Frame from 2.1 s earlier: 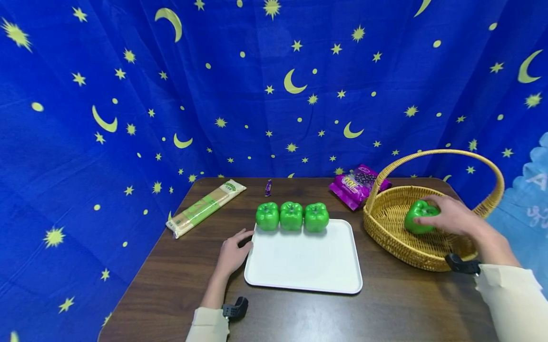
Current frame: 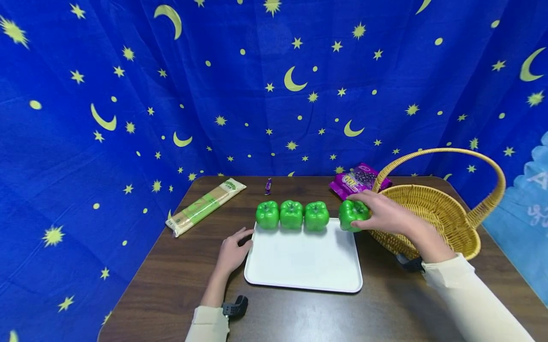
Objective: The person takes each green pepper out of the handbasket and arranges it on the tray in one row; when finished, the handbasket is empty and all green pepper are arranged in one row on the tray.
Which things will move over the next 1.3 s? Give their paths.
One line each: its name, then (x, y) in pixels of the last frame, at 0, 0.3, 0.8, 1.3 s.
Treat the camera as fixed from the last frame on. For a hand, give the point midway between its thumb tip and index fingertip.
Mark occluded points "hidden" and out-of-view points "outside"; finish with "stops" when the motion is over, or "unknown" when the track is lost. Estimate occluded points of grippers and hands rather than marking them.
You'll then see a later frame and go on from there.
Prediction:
green bell pepper: (354, 216) (348, 214) (344, 214) (341, 216)
right hand: (347, 213) (342, 211) (338, 211) (334, 212)

